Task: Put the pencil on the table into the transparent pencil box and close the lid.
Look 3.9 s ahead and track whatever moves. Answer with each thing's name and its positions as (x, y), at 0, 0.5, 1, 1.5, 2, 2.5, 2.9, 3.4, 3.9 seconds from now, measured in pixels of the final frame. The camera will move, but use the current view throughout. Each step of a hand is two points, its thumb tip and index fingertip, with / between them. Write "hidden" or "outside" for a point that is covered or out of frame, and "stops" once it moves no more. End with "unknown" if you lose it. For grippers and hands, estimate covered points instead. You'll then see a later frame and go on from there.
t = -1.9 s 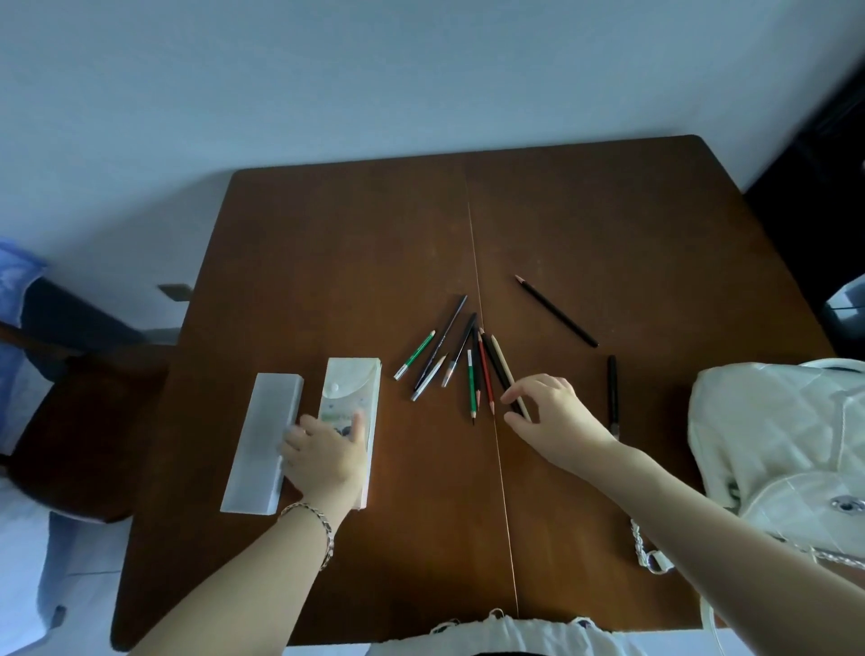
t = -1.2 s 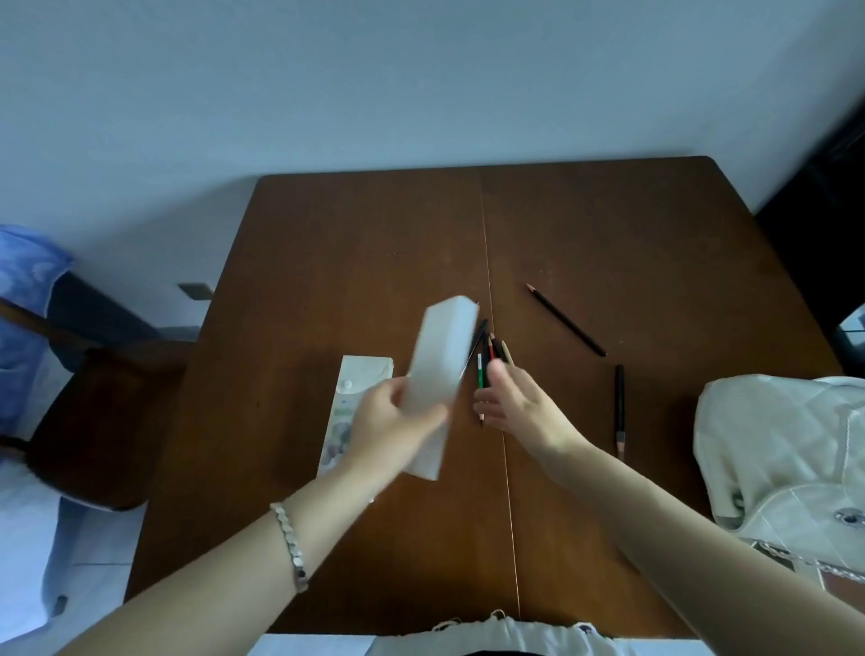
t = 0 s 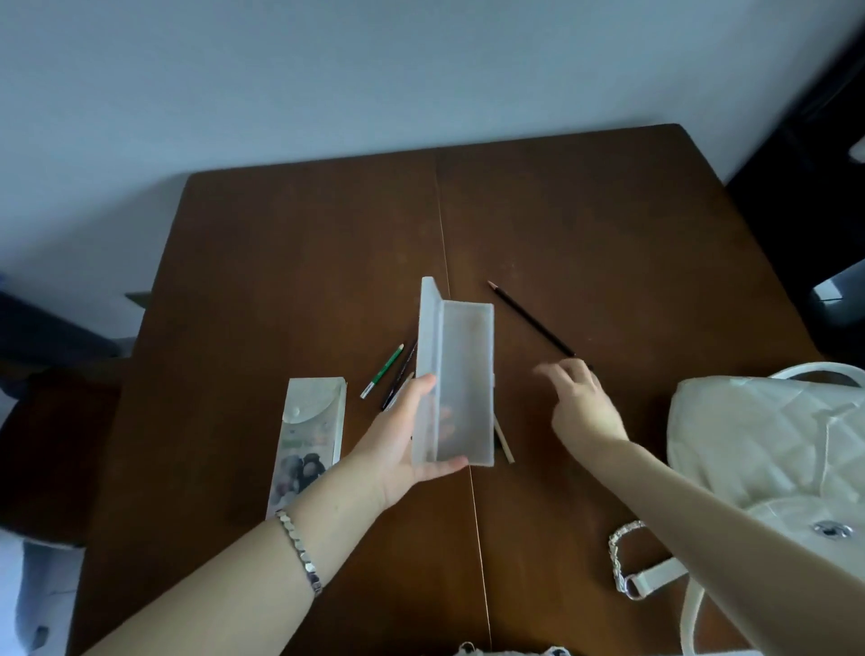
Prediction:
translucent plastic pencil box: (458, 381) (421, 357) (396, 363) (395, 397) (430, 429) (450, 428) (435, 424) (391, 405) (335, 385)
thick black pencil: (541, 369) (529, 339) (497, 325) (481, 387) (491, 358) (444, 430) (421, 442) (384, 433) (325, 400)
slim black pencil: (532, 321) (532, 321) (504, 335) (482, 388) (515, 355) (474, 411) (451, 406) (422, 399) (363, 385)
tan and black pencil pair: (503, 438) (503, 438) (503, 438) (477, 388) (510, 374) (469, 412) (449, 419) (418, 399) (360, 390)
bunch of red and green pencils: (450, 387) (450, 387) (450, 387) (450, 387) hidden hidden hidden hidden (432, 399)
left hand: (437, 377)/(444, 391) (410, 355)/(406, 374) (385, 369)/(381, 383) (384, 392)/(387, 413) (421, 417)/(424, 438) (432, 412)/(434, 434) (424, 412)/(419, 425) (372, 393)/(379, 409) (331, 393)/(320, 388)
right hand: (558, 404)/(535, 367) (538, 349)/(524, 344) (498, 348)/(505, 338) (486, 408)/(504, 402) (484, 341)/(478, 349) (436, 404)/(447, 400) (441, 427)/(459, 364) (420, 468)/(414, 436) (448, 402)/(452, 383)

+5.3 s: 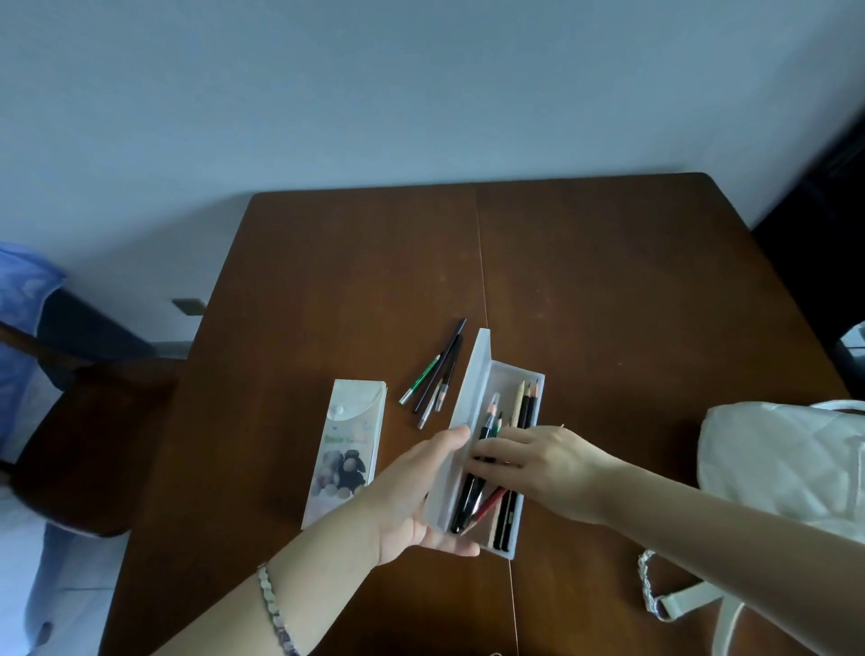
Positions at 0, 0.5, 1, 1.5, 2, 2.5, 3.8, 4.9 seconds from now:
translucent plastic pencil box: hidden (476, 438) (467, 436) (428, 411) (372, 373) (369, 382) (403, 379) (347, 369)
thick black pencil: hidden (462, 451) (455, 452) (416, 426) (363, 390) (358, 397) (397, 396) (338, 384)
slim black pencil: hidden (505, 446) (497, 444) (450, 407) (394, 376) (390, 383) (424, 358) (364, 366)
tan and black pencil pair: hidden (494, 446) (487, 444) (443, 415) (385, 377) (381, 385) (416, 356) (357, 367)
bunch of red and green pencils: hidden (479, 447) (473, 442) (429, 425) (376, 392) (372, 401) (409, 391) (351, 389)
black and grey pencils: (447, 375) hidden hidden hidden (449, 367) (461, 376) (417, 394) (360, 388)

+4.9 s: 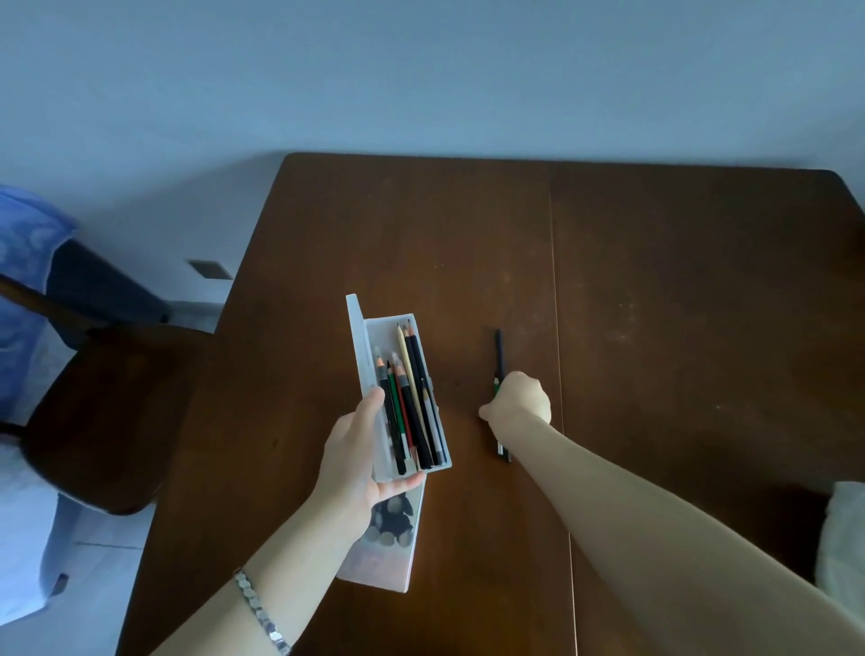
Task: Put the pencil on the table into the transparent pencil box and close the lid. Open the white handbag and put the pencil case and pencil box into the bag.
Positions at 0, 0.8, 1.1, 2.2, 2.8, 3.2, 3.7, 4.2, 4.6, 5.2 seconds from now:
translucent plastic pencil box: (401, 395) (588, 515) (642, 555) (690, 623) (658, 606) (628, 552) (482, 503) (485, 537) stops
white quilted handbag: (845, 555) (845, 555) (845, 555) (845, 555) (845, 555) (845, 555) (845, 555) (845, 555) (845, 555) (855, 533)
thick black pencil: (391, 413) (544, 513) (581, 540) (609, 575) hidden hidden hidden hidden hidden hidden
bunch of red and green pencils: (401, 413) (562, 506) (604, 536) (631, 572) (621, 570) hidden hidden hidden hidden hidden
black and grey pencils: (412, 413) (575, 517) (621, 543) (650, 580) (631, 572) hidden hidden hidden hidden hidden
bunch of navy, green and silver pencils: (500, 395) (683, 578) outside hidden outside hidden hidden hidden hidden hidden
left hand: (389, 397)/(389, 401) (539, 478)/(539, 501) (582, 500)/(575, 520) (594, 518)/(597, 544) (634, 543)/(566, 514) (624, 578)/(532, 463) (493, 530)/(428, 493) (543, 503)/(498, 467) (740, 546)/(709, 547) outside
right hand: (493, 407)/(504, 393) (547, 495)/(558, 489) (582, 523)/(606, 467) (622, 556)/(619, 482) (673, 535)/(668, 485) (610, 521)/(597, 526) (613, 528)/(589, 525) (617, 553)/(595, 532) outside outside

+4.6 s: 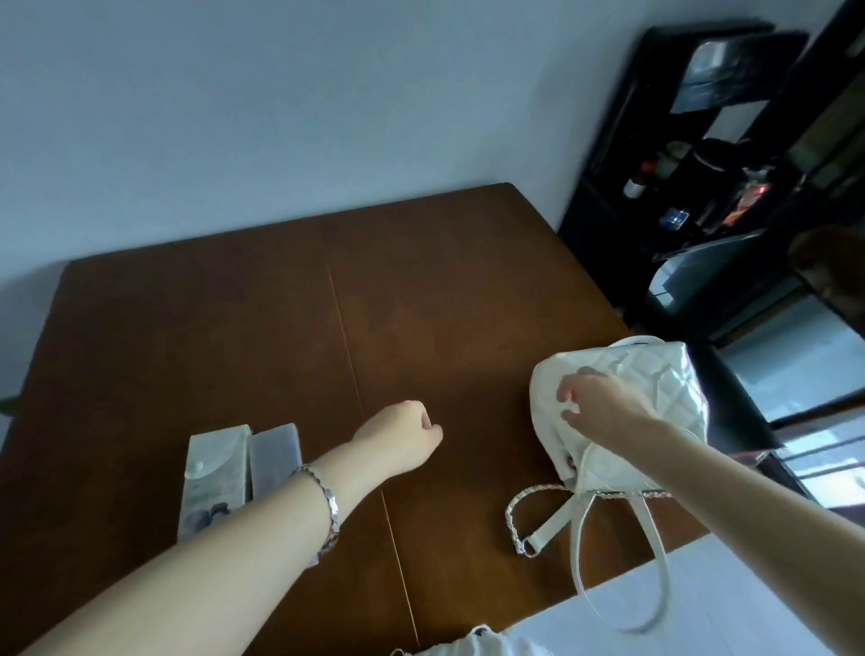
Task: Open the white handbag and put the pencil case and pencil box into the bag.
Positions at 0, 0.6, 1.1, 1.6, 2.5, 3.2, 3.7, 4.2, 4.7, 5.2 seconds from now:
white quilted handbag: (622, 417) (593, 408) (457, 503) (417, 527) (424, 534) (414, 504) (407, 498) (399, 515) (399, 520) (414, 500)
left hand: (437, 418)/(429, 430) (492, 434)/(491, 431) (411, 427)/(390, 475) (358, 470)/(347, 507) (359, 480)/(353, 524) (349, 433)/(329, 464) (367, 468)/(360, 477) (359, 539)/(364, 509) (339, 534)/(355, 508) (349, 443)/(351, 432)
right hand: (561, 404)/(555, 391) (572, 433)/(557, 394) (399, 451)/(401, 448) (384, 473)/(408, 469) (393, 484)/(392, 478) (421, 530)/(419, 503) (403, 458)/(400, 457) (385, 505)/(385, 460) (389, 441)/(383, 402) (397, 455)/(396, 430)

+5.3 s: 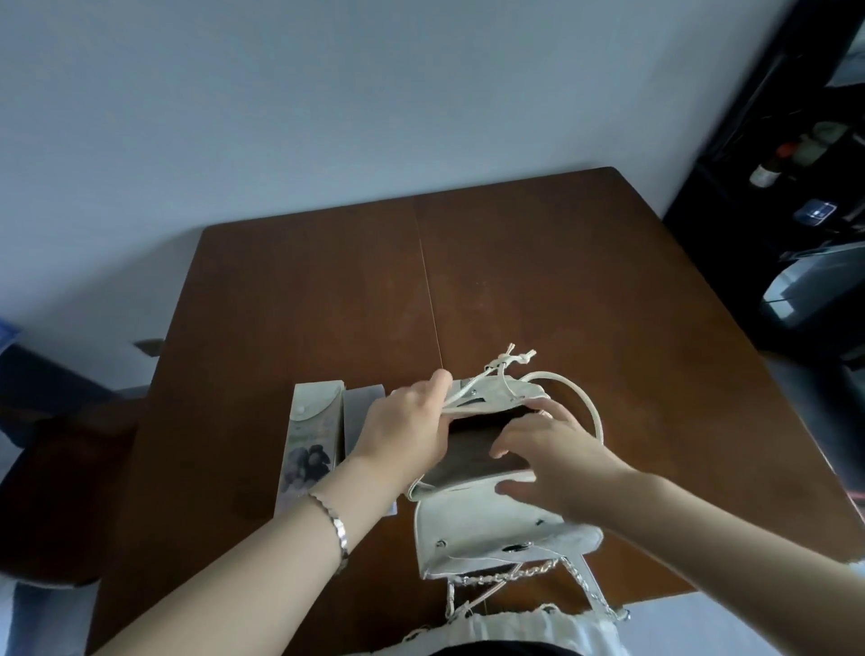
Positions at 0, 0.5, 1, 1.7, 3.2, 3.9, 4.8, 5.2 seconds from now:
translucent plastic pencil box: (362, 436) (362, 436) (362, 436) (365, 446) (457, 446) stops
white printed pencil case: (311, 450) (311, 450) (311, 450) (311, 450) (311, 450) (311, 450) (396, 362) (506, 387)
white quilted handbag: (496, 469) (492, 465) (501, 513) (498, 495) (502, 481) (501, 496) (500, 487) (514, 498)
left hand: (446, 402)/(447, 382) (440, 330)/(448, 317) (471, 404)/(458, 407) (394, 469)/(341, 437) (409, 470)/(458, 397) (424, 471)/(465, 427) (417, 406)/(386, 391) (461, 437)/(451, 438)
right hand: (485, 481)/(481, 454) (570, 555)/(541, 529) (474, 457)/(467, 431) (478, 418)/(474, 391) (499, 442)/(483, 421) (493, 425)/(479, 393) (469, 375)/(487, 391) (510, 352)/(505, 360)

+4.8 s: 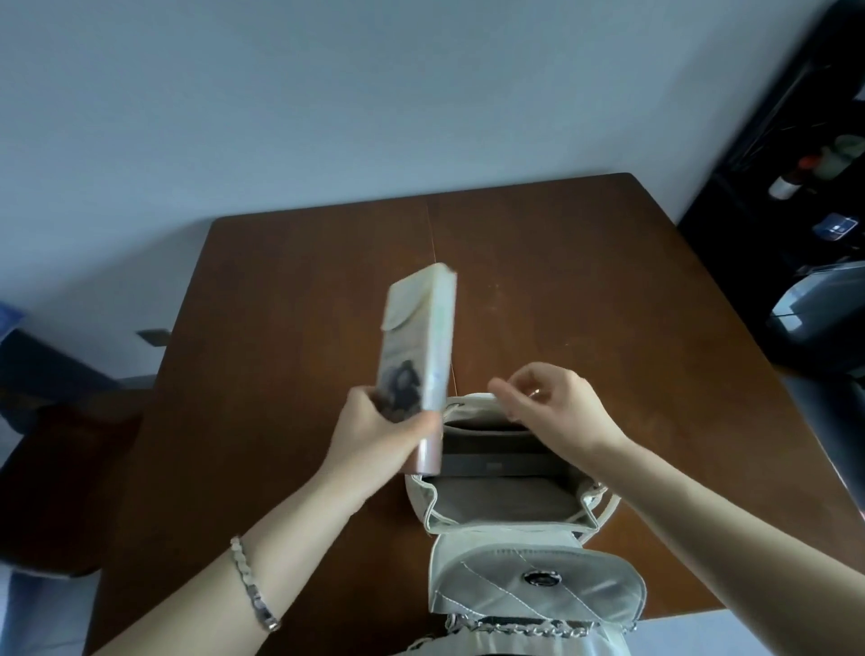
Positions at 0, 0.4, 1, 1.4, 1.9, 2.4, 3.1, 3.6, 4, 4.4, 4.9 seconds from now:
white printed pencil case: (415, 368) (529, 398) (490, 419) (479, 441) (477, 429) (467, 442) (483, 438) (479, 425) (477, 415) (473, 432) (507, 434)
white quilted handbag: (518, 500) (530, 511) (519, 498) (519, 495) (516, 493) (519, 497) (523, 496) (510, 491) (492, 470) (490, 482) (502, 481)
left hand: (433, 413)/(400, 396) (477, 446)/(466, 446) (428, 454)/(475, 402) (415, 463)/(471, 398) (414, 427)/(432, 420) (415, 416)/(437, 393) (431, 445)/(474, 428) (430, 470)/(440, 459) (459, 406)/(453, 410) (423, 478)/(428, 442) (451, 438)/(453, 398)
right hand: (488, 383)/(505, 400) (529, 360)/(523, 368) (505, 452)/(505, 413) (513, 451)/(504, 427) (507, 437)/(507, 416) (495, 449)/(487, 417) (497, 451)/(495, 416) (480, 424)/(485, 412) (476, 412)/(489, 413) (475, 452)/(500, 435) (465, 592)/(457, 597)

